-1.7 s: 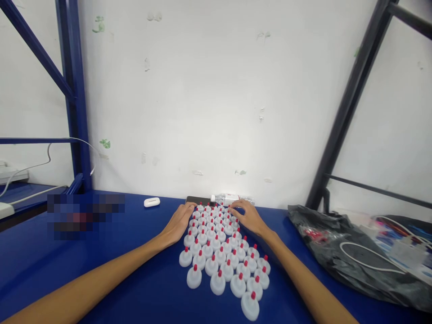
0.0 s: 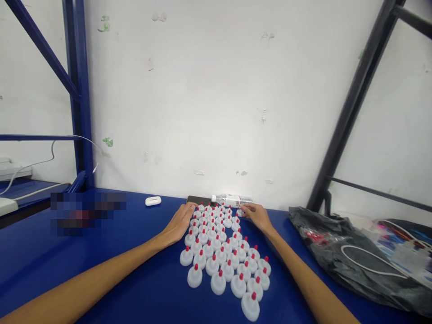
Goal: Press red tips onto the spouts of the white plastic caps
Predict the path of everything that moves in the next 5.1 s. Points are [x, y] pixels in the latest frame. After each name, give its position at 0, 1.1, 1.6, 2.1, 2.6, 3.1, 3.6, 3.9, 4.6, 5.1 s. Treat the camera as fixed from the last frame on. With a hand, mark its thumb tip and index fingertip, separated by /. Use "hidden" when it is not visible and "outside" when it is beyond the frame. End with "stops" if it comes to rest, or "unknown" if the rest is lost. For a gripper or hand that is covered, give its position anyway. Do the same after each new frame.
white cap with red tip: [244, 245] [244, 245] [244, 245] [244, 245] [244, 245] [244, 245] [246, 244] [239, 241] [240, 237] [240, 237]
white cap with red tip: [254, 254] [254, 254] [254, 254] [254, 254] [254, 254] [254, 254] [254, 254] [254, 254] [254, 254] [245, 243]
right hand: [242, 206]/[240, 208] [238, 211]/[238, 219] [235, 216]/[231, 224] [236, 235]/[232, 231] [240, 230]/[234, 224] [238, 225]/[236, 220] [248, 238]/[240, 231] [244, 238]/[236, 233] [258, 247]/[248, 237] [248, 239]/[246, 235]

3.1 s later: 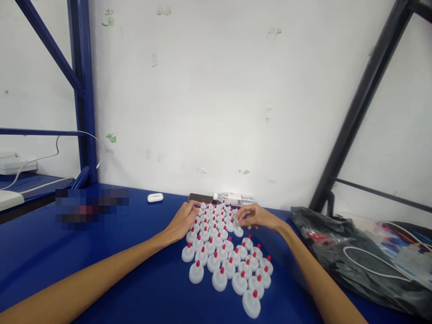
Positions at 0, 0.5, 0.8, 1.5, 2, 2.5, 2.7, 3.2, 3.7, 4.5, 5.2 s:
white cap with red tip: [248, 243] [247, 243] [241, 239] [242, 235] [242, 235] hidden hidden hidden hidden hidden hidden
white cap with red tip: [257, 253] [257, 253] [257, 253] [257, 253] [247, 241] [242, 238] [243, 238] hidden hidden hidden hidden
left hand: [197, 207]/[201, 206] [196, 208]/[202, 206] [196, 208]/[201, 207] [197, 207]/[202, 207] [196, 207]/[202, 207] [196, 207]/[202, 206] [196, 207]/[202, 207] [196, 207]/[202, 207] [204, 211]/[211, 206] [211, 229]/[217, 228] [216, 242]/[217, 235]
right hand: [240, 223]/[237, 218] [249, 236]/[241, 229] [246, 236]/[237, 231] [260, 245]/[250, 236] [249, 237]/[247, 234] [247, 232]/[245, 229] [251, 234]/[247, 231] [250, 247]/[239, 243] [246, 241]/[243, 242] [247, 237]/[242, 233] [248, 241]/[240, 238]

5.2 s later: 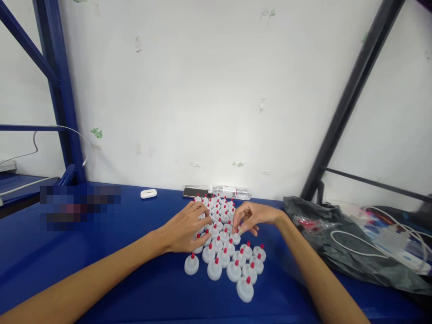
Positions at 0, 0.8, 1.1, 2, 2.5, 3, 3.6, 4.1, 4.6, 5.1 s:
bunch of white caps with red tips: [216, 235] [216, 235] [216, 234] [215, 236] [215, 239] [214, 241] [215, 243] stops
left hand: [210, 234]/[211, 227] [188, 196]/[192, 193] [189, 193]/[192, 190] [207, 199]/[207, 195] [208, 200]/[207, 196] unknown
right hand: [242, 232]/[234, 230] [244, 186]/[235, 191] unknown

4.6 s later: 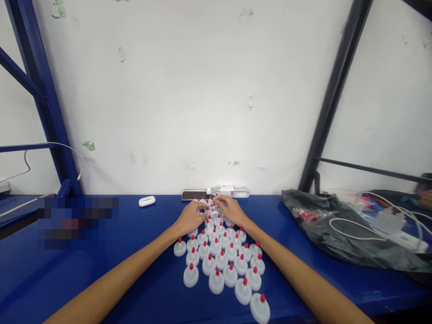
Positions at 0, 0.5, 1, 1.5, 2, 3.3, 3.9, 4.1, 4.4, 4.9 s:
white cap with red tip: hidden hidden hidden hidden [233, 223] [235, 223] [233, 198] [236, 198] [237, 199] [239, 200]
left hand: [205, 215]/[209, 209] [208, 211]/[210, 211] [186, 187]/[189, 188] [187, 193]/[185, 195] [190, 200]/[188, 197] [188, 196]/[191, 202] [189, 199]/[188, 203] [190, 202]/[188, 201] stops
right hand: [217, 200]/[213, 202] [215, 203]/[213, 202] [217, 201]/[214, 202] [219, 200]/[217, 201] [220, 200]/[217, 202] [229, 220]/[234, 220] [231, 193]/[234, 197] [231, 192]/[231, 198] [232, 191]/[233, 199] [232, 190]/[238, 202]

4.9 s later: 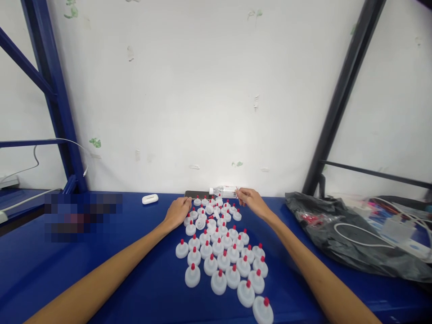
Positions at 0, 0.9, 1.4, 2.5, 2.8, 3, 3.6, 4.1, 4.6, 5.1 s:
right hand: [236, 190]/[241, 202] [244, 187]/[244, 200] [242, 188]/[243, 200] [238, 189]/[238, 197] [238, 189]/[239, 197] [238, 189]/[239, 198] [235, 192]/[236, 200] [236, 191]/[239, 202] [239, 193]/[243, 204] [244, 193]/[243, 201]

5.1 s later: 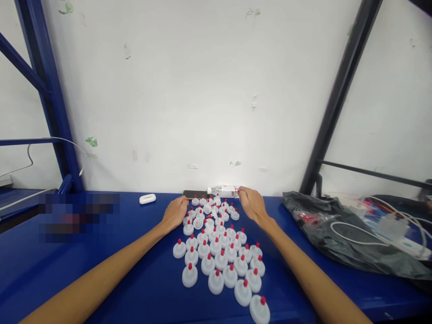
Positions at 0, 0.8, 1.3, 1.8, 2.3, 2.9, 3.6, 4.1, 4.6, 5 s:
left hand: [192, 205]/[190, 203] [192, 204]/[189, 203] [192, 203]/[189, 203] [187, 200]/[190, 206] [188, 197]/[190, 204] [191, 201]/[188, 206] [187, 199]/[189, 207] [191, 192]/[187, 205] [205, 210]/[206, 202] [209, 214]/[207, 209]
right hand: [243, 193]/[242, 201] [239, 193]/[238, 199] [236, 192]/[237, 200] [236, 193]/[238, 202] [234, 191]/[236, 199] [233, 191]/[234, 200] [232, 192]/[233, 200] [228, 198]/[224, 196] [218, 207]/[216, 199] [209, 217]/[207, 203]

